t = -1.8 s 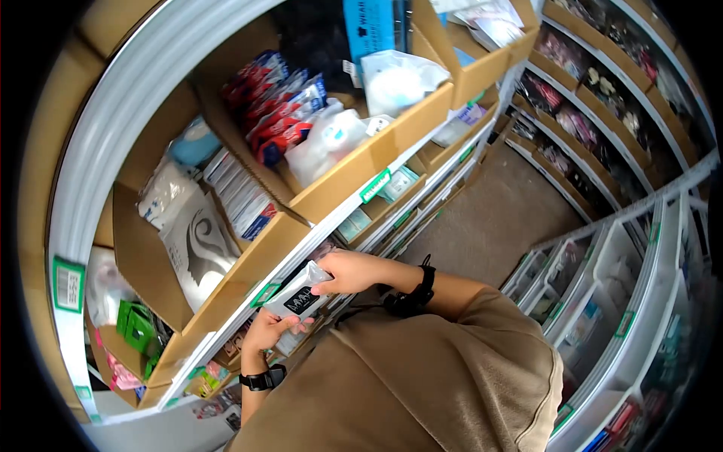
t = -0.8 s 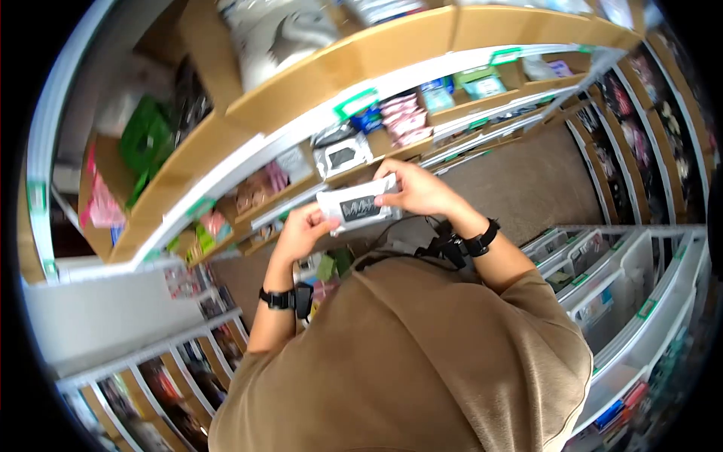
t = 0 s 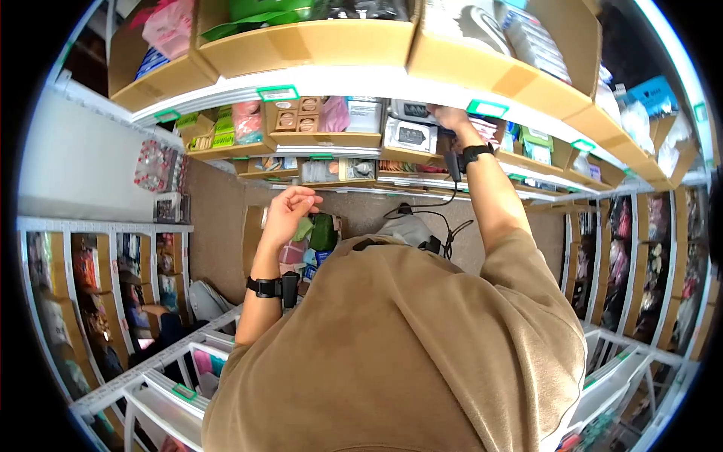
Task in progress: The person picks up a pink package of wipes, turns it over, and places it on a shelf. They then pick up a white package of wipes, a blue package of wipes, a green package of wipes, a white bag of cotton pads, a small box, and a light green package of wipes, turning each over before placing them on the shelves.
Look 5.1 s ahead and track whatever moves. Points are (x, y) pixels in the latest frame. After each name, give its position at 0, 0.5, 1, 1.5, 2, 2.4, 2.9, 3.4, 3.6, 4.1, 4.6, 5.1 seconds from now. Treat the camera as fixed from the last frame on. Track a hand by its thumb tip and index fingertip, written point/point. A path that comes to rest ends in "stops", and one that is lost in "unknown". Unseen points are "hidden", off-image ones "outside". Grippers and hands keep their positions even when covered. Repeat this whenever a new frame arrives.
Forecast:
blue Deeyeo wipes pack: hidden hidden (308, 264) (308, 264) (308, 264) (313, 256) (309, 259) (314, 254) (315, 255) (309, 261) (208, 258) (164, 206)
left hand: (311, 196)/(314, 191) (298, 205)/(298, 202) (298, 219)/(297, 217) (269, 259)/(269, 256) (324, 272)/(322, 274) (320, 259)/(309, 257) (324, 261)/(313, 263) (324, 254)/(317, 255) (322, 257)/(319, 260) (317, 263)/(317, 265) (212, 260)/(213, 262) (149, 244)/(138, 244)
right hand: (429, 104)/(430, 98) (417, 113)/(419, 109) (349, 147)/(356, 143) (270, 221)/(275, 216) (307, 237)/(310, 236) (318, 230)/(321, 228) (310, 231)/(311, 229) (323, 239)/(324, 237) (320, 235)/(321, 233) (314, 242)/(316, 240) (254, 269)/(227, 238) (198, 195)/(182, 191)

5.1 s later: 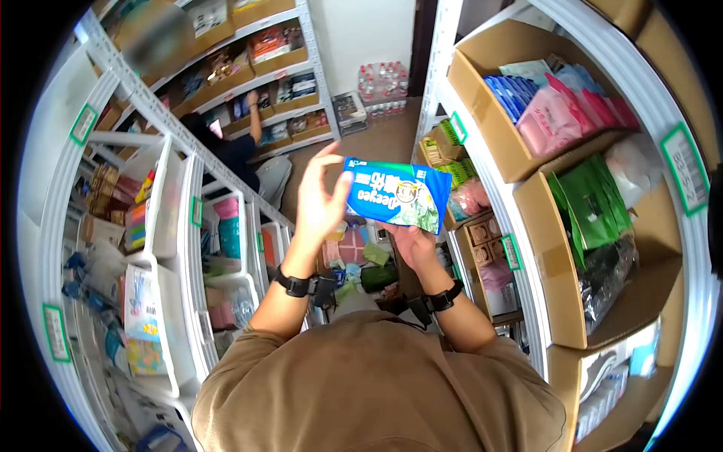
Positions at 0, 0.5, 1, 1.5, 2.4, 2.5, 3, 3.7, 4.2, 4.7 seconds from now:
blue Deeyeo wipes pack: (395, 194) (378, 184) (415, 217) (439, 251) (508, 361) (507, 364) (497, 394) (476, 369) (471, 345) (486, 360)
cardboard bin of white, blue and pink wipes: (513, 366) (513, 366) (513, 366) (513, 366) (513, 366) (513, 366) (513, 366) (513, 366) (510, 361) (491, 368)
left hand: (347, 174)/(342, 159) (322, 176)/(338, 167) (341, 199)/(372, 184) (401, 265)/(421, 229) (493, 369)/(521, 335) (494, 368)/(521, 339) (496, 397)/(514, 381) (490, 387)/(500, 374) (479, 360)/(489, 344) (494, 379)/(507, 360)
right hand: (413, 223)/(404, 188) (391, 218)/(417, 190) (391, 253)/(431, 212) (457, 309)/(479, 280) (526, 419)/(546, 397) (524, 424)/(544, 403) outside/(512, 438) (493, 425)/(489, 404) (495, 380)/(492, 374) (472, 392)/(468, 384)

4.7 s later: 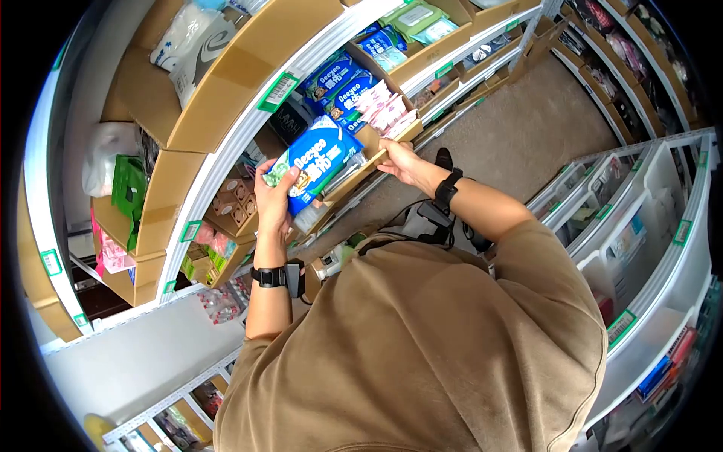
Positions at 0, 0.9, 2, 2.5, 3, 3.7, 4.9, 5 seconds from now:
blue Deeyeo wipes pack: (315, 162) (338, 80) (339, 82) (345, 80) (329, 99) hidden hidden hidden
cardboard bin of white, blue and pink wipes: (342, 133) (361, 135) (356, 136) (351, 129) (335, 124) (307, 125) stops
left hand: (294, 165)/(279, 158) (336, 92)/(313, 74) (301, 83)/(301, 89) (336, 93)/(302, 77) (280, 197)/(279, 188) (287, 238)/(287, 237) (312, 239)/(311, 234) (320, 222)/(315, 214)
right hand: (375, 141)/(377, 144) (389, 155)/(388, 155) (389, 155)/(388, 155) (386, 156)/(382, 154) (358, 122)/(355, 124) (330, 132)/(346, 141) (362, 130)/(360, 139) (363, 130)/(361, 139)

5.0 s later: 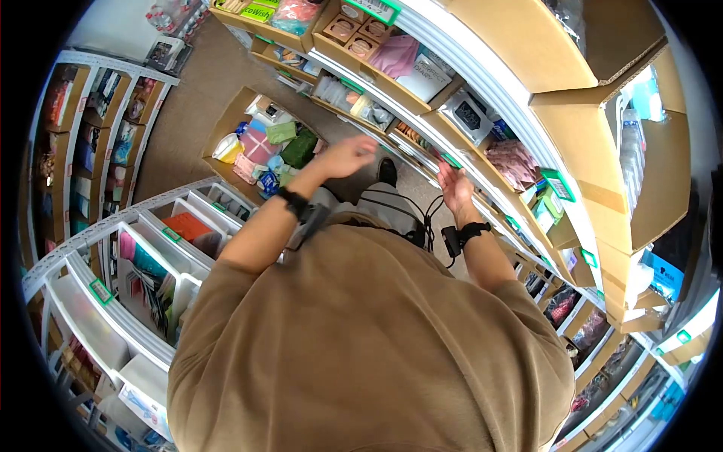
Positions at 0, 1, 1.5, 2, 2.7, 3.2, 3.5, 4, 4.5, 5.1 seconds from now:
large dark green tissue pack: (299, 148) (299, 148) (299, 148) (299, 148) (299, 148) (301, 147) (281, 158) (244, 158) (197, 113) (173, 175)
large open cardboard carton of goods: (262, 146) (262, 146) (262, 146) (262, 146) (254, 148) (261, 149) (258, 150) (255, 188) stops
left hand: (371, 156)/(375, 142) (438, 170)/(435, 146) (445, 171)/(442, 150) (362, 143)/(364, 137) (278, 171)/(277, 175) (292, 159)/(291, 165) (273, 159)/(274, 163) (208, 164)/(213, 166) (119, 149)/(147, 113) (107, 293)/(83, 121)
right hand: (463, 166)/(451, 160) (461, 164)/(451, 162) (457, 162)/(446, 161) (430, 159)/(421, 165) (310, 150)/(310, 139) (310, 137)/(313, 137) (316, 147)/(317, 137) (275, 148)/(250, 105) (240, 59)/(236, 65) (243, 231)/(244, 34)

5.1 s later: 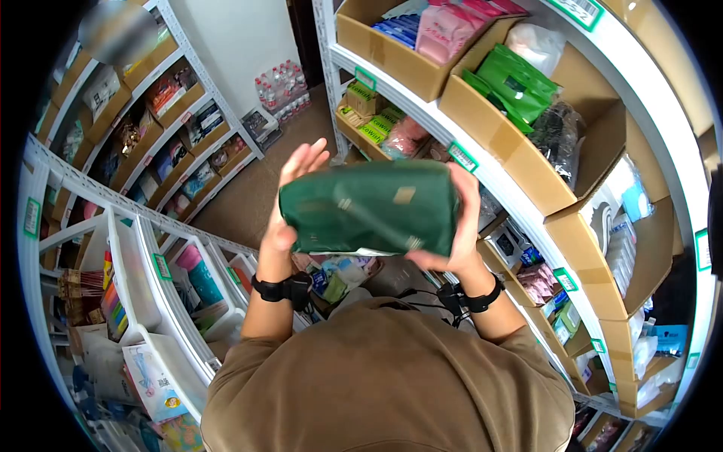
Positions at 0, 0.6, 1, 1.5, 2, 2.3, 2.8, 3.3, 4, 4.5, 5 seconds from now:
large dark green tissue pack: (369, 209) (473, 213) (579, 250) (585, 312) (592, 376) (590, 391) (579, 397) (578, 384) (584, 390) stops
left hand: (284, 244)/(304, 139) (391, 200)/(402, 148) (568, 232)/(567, 173) (567, 270)/(581, 244) (565, 365)/(604, 333) (576, 377)/(599, 358) (569, 405)/(594, 383) (575, 390)/(587, 374) (577, 396)/(593, 380) (576, 394)/(604, 379) (583, 383)/(598, 376)
right hand: (403, 251)/(454, 168) (506, 307)/(585, 213) (566, 312)/(624, 273) (565, 378)/(621, 357) (578, 425)/(596, 384) (581, 421)/(599, 391) (583, 413)/(589, 396) (589, 372)/(573, 379) (567, 391)/(556, 391) stops

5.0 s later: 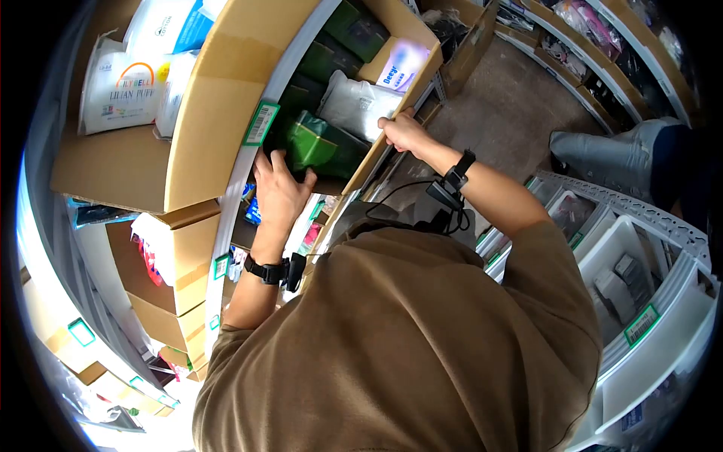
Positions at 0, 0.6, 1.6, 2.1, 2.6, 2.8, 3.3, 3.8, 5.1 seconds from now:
large dark green tissue pack: (324, 147) (294, 149) hidden hidden hidden hidden hidden hidden hidden
white and yellow drawstring bag: hidden hidden (344, 336) (344, 336) (344, 336) (344, 336) (344, 335) (300, 369) (245, 404)
left hand: (308, 169)/(282, 145) (290, 182)/(270, 156) (279, 358)/(277, 358) (322, 366)/(321, 364) (322, 362)/(324, 361) (328, 355)/(329, 355) (344, 340)/(345, 339) (299, 378)/(298, 376) (246, 413)/(242, 407)
right hand: (380, 119)/(392, 125) (341, 138)/(351, 140) (257, 346)/(257, 345) (283, 350)/(285, 347) (296, 349)/(297, 345) (309, 343)/(311, 339) (318, 327)/(319, 323) (286, 355)/(282, 351) (244, 408)/(236, 399)

